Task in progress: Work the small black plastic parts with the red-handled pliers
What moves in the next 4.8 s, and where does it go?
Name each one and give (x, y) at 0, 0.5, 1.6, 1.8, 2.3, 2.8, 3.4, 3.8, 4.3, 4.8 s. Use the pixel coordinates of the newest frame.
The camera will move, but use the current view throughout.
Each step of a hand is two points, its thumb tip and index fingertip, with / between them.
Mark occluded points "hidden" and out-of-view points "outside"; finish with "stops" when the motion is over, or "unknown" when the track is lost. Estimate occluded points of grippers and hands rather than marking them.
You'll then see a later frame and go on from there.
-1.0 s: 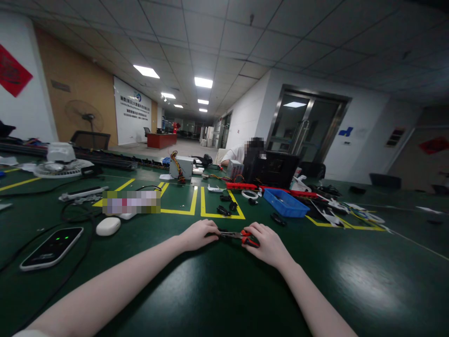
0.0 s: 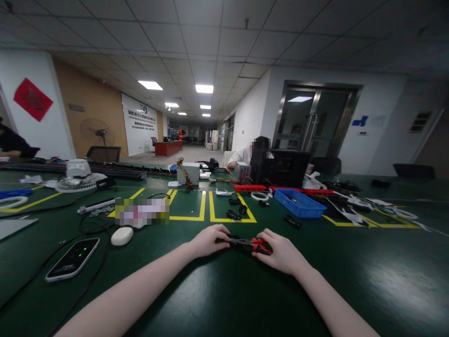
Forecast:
right hand: (255, 252)/(256, 241) (255, 252)/(259, 245) (255, 249)/(255, 238) (254, 250)/(254, 240) (254, 248)/(252, 233) (253, 249)/(252, 237) (254, 249)/(254, 237) (250, 249)/(250, 240) stops

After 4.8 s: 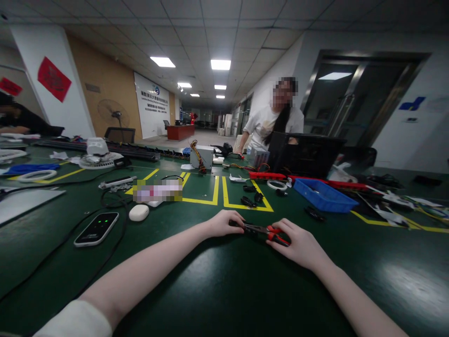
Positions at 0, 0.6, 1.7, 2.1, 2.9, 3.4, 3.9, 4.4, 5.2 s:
red-handled needle-nose pliers: (269, 231) (269, 233) (277, 226) (280, 226) (276, 222) (274, 214) (274, 217) (277, 221) (269, 230)
small black plastic part: (243, 227) (243, 228) (245, 228) (247, 228) (249, 229) (250, 229) (251, 231) (252, 230) (247, 230)
right hand: (270, 239)/(270, 230) (271, 240)/(271, 232) (282, 234)/(281, 222) (287, 229)/(285, 225) (277, 228)/(279, 220) (276, 219)/(275, 206) (284, 221)/(275, 209) (285, 226)/(274, 215) (265, 235)/(271, 225)

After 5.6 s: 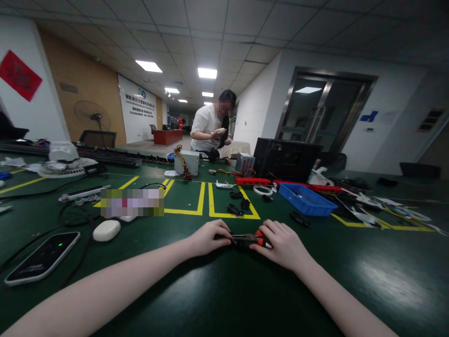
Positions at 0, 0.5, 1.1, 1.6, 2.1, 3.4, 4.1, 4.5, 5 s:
right hand: (252, 244)/(259, 234) (253, 242)/(260, 234) (253, 243)/(257, 236) (252, 244)/(258, 239) (252, 247)/(258, 242) stops

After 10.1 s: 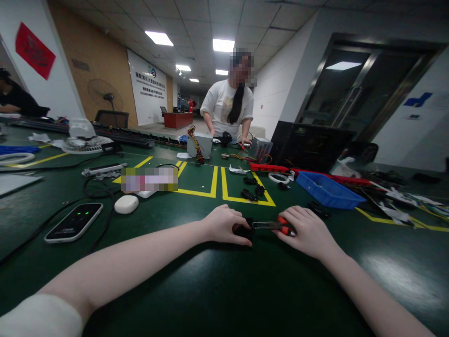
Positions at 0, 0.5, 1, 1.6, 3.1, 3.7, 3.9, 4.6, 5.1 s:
left hand: (251, 247)/(248, 230) (246, 240)/(257, 220) (249, 241)/(256, 228) (250, 246)/(255, 227) (251, 239)/(255, 230) (250, 240)/(261, 225) (250, 240)/(261, 225) (250, 235)/(257, 220) (248, 228)/(252, 215)
right hand: (277, 229)/(279, 221) (276, 229)/(279, 221) (276, 230)/(279, 224) (274, 233)/(276, 225) (275, 231)/(278, 225) (274, 234)/(277, 230) (271, 234)/(276, 228) (278, 236)/(274, 218) (278, 232)/(277, 216)

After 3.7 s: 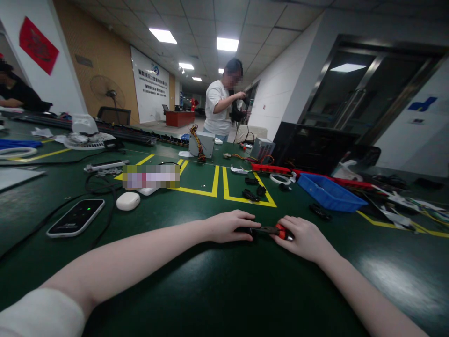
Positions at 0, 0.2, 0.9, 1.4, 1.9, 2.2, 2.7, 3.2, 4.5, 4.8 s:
red-handled needle-nose pliers: (276, 230) (276, 230) (275, 227) (273, 223) (274, 221) (278, 220) (272, 222) stops
small black plastic part: (247, 231) (247, 231) (243, 228) (242, 224) stops
left hand: (251, 240)/(263, 226) (251, 240)/(262, 226) (251, 235)/(259, 221) (249, 229)/(253, 215) (248, 226)/(252, 214) (248, 226)/(251, 214) (248, 225)/(250, 213) (247, 225)/(249, 215) (248, 230)/(252, 220) (246, 231)/(252, 220)
right hand: (275, 235)/(279, 231) (273, 235)/(278, 230) (279, 237)/(275, 219) (280, 233)/(279, 218) (279, 229)/(282, 212) (284, 228)/(285, 212) (279, 230)/(280, 216) (276, 231)/(279, 222) stops

